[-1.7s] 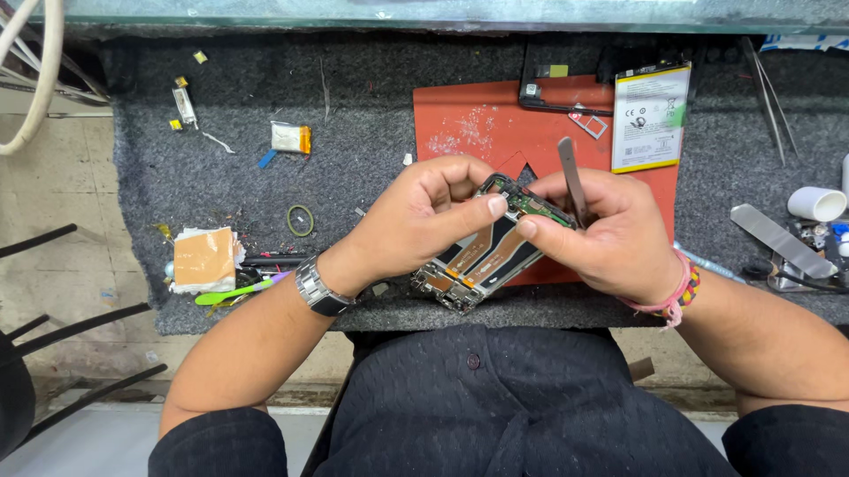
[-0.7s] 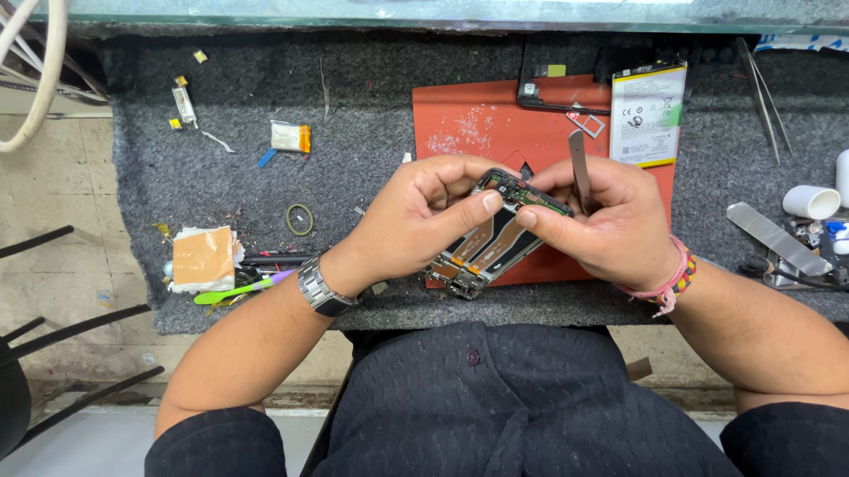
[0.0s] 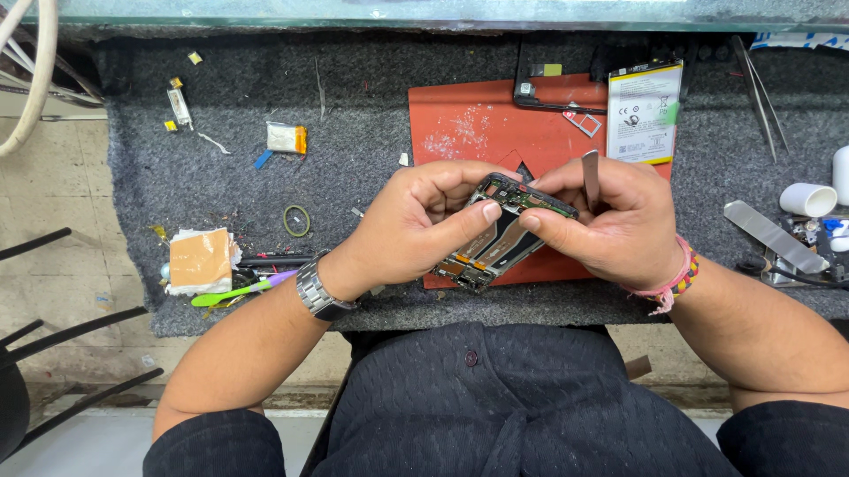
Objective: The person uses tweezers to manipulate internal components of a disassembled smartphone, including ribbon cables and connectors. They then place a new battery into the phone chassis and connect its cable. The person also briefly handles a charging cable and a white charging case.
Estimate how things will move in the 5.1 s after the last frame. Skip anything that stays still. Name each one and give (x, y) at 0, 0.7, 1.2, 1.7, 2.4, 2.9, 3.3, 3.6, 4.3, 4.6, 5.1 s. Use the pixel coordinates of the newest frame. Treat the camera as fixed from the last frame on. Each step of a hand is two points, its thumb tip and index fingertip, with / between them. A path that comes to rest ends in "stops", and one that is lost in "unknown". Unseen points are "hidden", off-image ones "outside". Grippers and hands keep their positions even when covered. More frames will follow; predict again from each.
disassembled smartphone chassis: (501, 232) (510, 235) (511, 242) (510, 245) (510, 238) (515, 193) (512, 197) (506, 209) (514, 211) stops
metal tweezers: (592, 183) (605, 194) (611, 205) (603, 207) (603, 194) (590, 165) (594, 176) (590, 190) (610, 195) (617, 190) (622, 190)
left hand: (492, 212)/(515, 187) (495, 222)/(518, 193) (502, 232)/(521, 193) (500, 229)/(522, 202) (495, 221)/(521, 187) (491, 157)/(508, 130) (484, 162)/(493, 116) (477, 171)/(489, 132) (490, 197)/(499, 162) (494, 207)/(504, 176) (488, 198)/(503, 158)
right hand: (531, 221)/(541, 195) (534, 221)/(548, 194) (539, 230)/(557, 199) (534, 234)/(547, 204) (537, 222)/(550, 194) (553, 205)/(551, 173) (549, 215)/(546, 186) (542, 225)/(552, 206) (549, 221)/(563, 200) (555, 218)/(568, 194) (560, 218)/(574, 199)

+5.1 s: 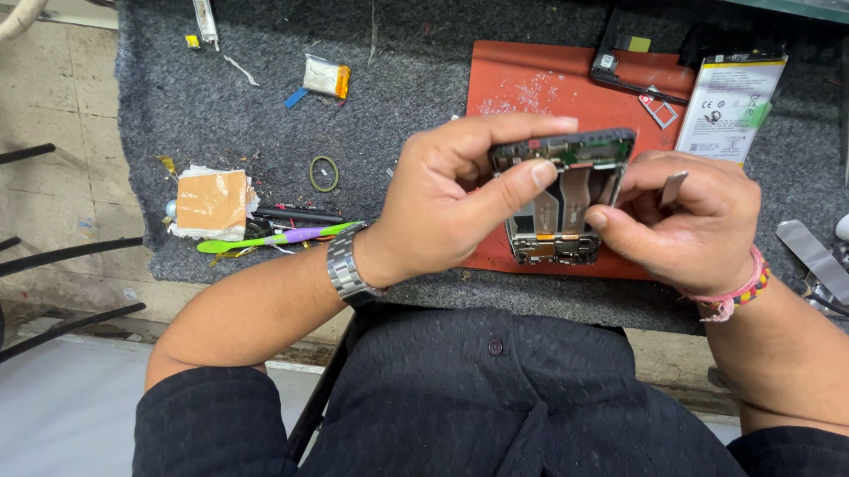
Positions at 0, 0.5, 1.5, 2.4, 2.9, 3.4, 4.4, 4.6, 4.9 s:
disassembled smartphone chassis: (558, 197) (537, 175) (489, 144) (549, 176) (546, 173) (542, 170) (544, 177) (547, 182) (550, 189)
metal tweezers: (671, 191) (688, 143) (603, 168) (591, 192) (611, 216) (619, 194) (602, 196) (617, 208) (616, 217)
small black speaker module: hidden (634, 202) (634, 202) (587, 213) (575, 201) (592, 197) (592, 173) (601, 170) (600, 169)
left hand: (538, 180)/(560, 138) (524, 125)/(539, 93) (488, 90)/(495, 48) (549, 224)/(562, 181) (545, 214)/(547, 197) (536, 200)/(537, 189) (540, 197)/(549, 171) (541, 198)/(572, 121) (545, 204)/(575, 106)
right hand: (597, 211)/(616, 194) (636, 165)/(631, 152) (622, 196)/(604, 161) (594, 214)/(622, 178) (569, 224)/(575, 201) (574, 212)/(599, 188) (574, 177)/(601, 151) (584, 172)/(619, 154) (583, 171)/(620, 159)

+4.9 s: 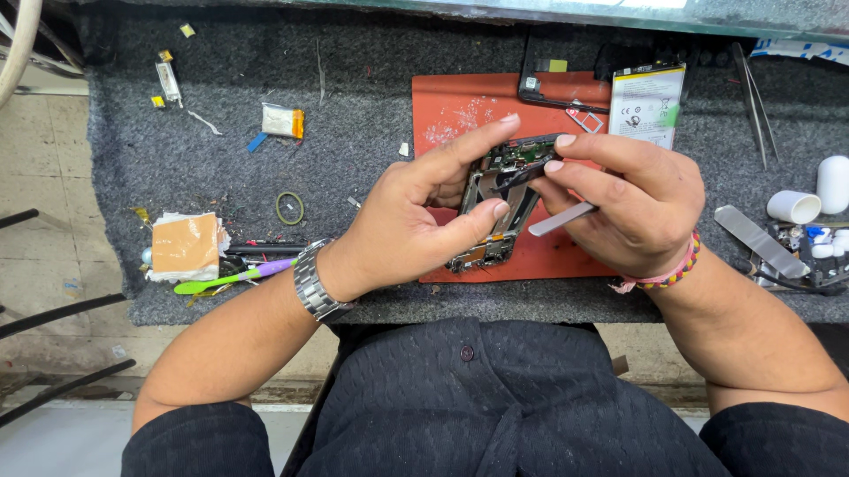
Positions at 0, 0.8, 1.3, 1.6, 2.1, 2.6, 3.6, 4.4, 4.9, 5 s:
disassembled smartphone chassis: (501, 200) (500, 213) stops
metal tweezers: (565, 219) (554, 235) (556, 232) (556, 233) (556, 239) (560, 245) (565, 245) (614, 196) (630, 156) (627, 159)
left hand: (500, 214)/(512, 123) (493, 205)/(511, 157) (494, 205)/(515, 149) (494, 204)/(515, 148) (491, 206)/(512, 156) stops
right hand: (532, 180)/(558, 165) (535, 187)/(551, 177) (539, 183)/(557, 176) (538, 185)/(558, 177) (534, 187)/(556, 180) (538, 190)/(556, 184) (540, 191)/(559, 186) (551, 176)/(575, 162) (563, 174)/(568, 150) (560, 175)/(570, 155)

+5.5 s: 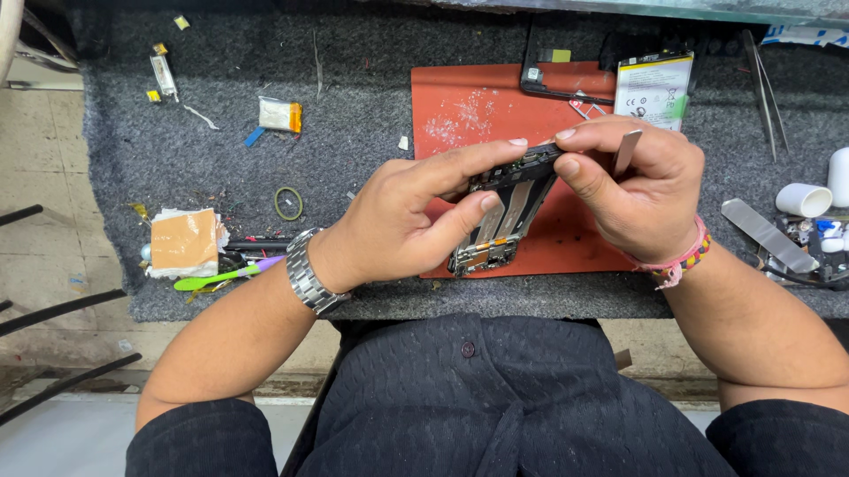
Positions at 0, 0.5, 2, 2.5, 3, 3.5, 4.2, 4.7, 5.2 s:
disassembled smartphone chassis: (503, 212) (503, 214) (468, 173) (502, 173) (492, 210) (491, 149) (487, 117) (494, 122) (505, 121)
metal tweezers: (625, 155) (611, 163) (564, 116) (553, 140) stops
small black speaker module: (520, 170) (520, 169) (441, 124) (450, 158) (446, 231) (451, 223) (458, 199) (465, 200) (472, 211)
left hand: (485, 204)/(517, 145) (488, 209)/(514, 142) (444, 144)/(444, 84) (452, 172)/(476, 125) (465, 164)/(491, 167) (460, 180)/(494, 151) (462, 166)/(487, 118) (448, 164)/(497, 114) (459, 189)/(501, 110)
right hand: (563, 162)/(570, 142) (553, 173)/(569, 139) (547, 144)/(563, 107) (501, 233)/(508, 133) (521, 220)/(483, 168) (520, 224)/(495, 175) (491, 230)/(476, 203) (494, 227)/(484, 203) (493, 229)/(486, 198)

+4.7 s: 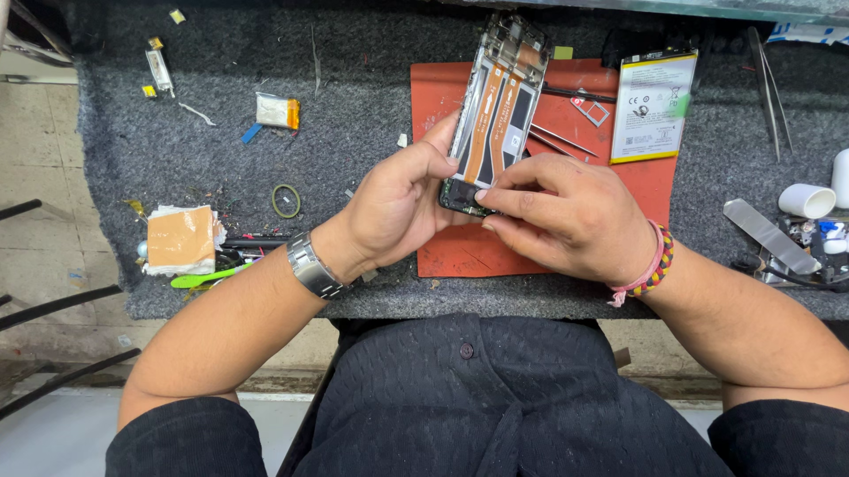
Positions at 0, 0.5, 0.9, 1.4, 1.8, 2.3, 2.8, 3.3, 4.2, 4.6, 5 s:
disassembled smartphone chassis: (495, 119) (505, 118) (509, 120) (510, 124) (512, 124) (515, 128) (513, 126) (514, 128) (514, 133) stops
small black speaker module: (464, 199) (471, 209) (481, 213) (484, 218) (487, 217) hidden hidden hidden (484, 224) (483, 228) (483, 231)
left hand: (448, 161)/(498, 112) (459, 187)/(502, 107) (470, 211)/(503, 110) (471, 208)/(497, 110) (470, 211)/(498, 110) (481, 203)/(504, 111) (478, 205)/(499, 104) (474, 213)/(503, 107) stops

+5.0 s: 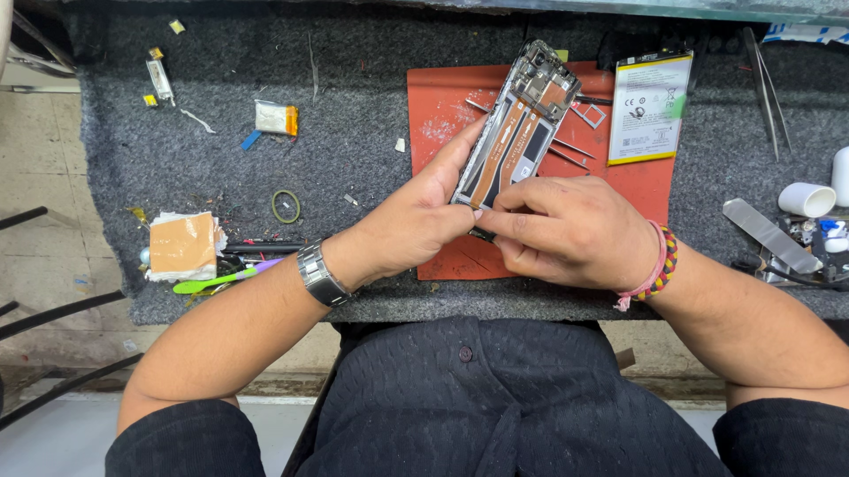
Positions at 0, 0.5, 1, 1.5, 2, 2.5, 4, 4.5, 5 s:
disassembled smartphone chassis: (513, 139) (515, 138) (525, 126) (521, 196) (503, 185) (503, 157) (510, 124) (524, 152) (492, 238)
small black speaker module: (483, 233) (481, 234) (479, 222) (460, 253) (431, 204) (432, 143) (413, 141) (446, 224) (462, 304)
left hand: (471, 217)/(498, 114) (475, 217)/(496, 116) (466, 216)/(495, 103) (469, 232)/(509, 172) (435, 189)/(472, 122) (434, 128)/(455, 80) (436, 141)/(440, 87) (464, 179)/(478, 132) (495, 207)/(499, 201)
right hand: (505, 239)/(482, 219) (508, 241)/(481, 221) (543, 183)/(548, 172) (569, 151)/(581, 137) (507, 204)/(528, 126) (511, 213)/(541, 106) (588, 163)/(666, 41) (625, 96)/(596, 98) (534, 179)/(517, 168)

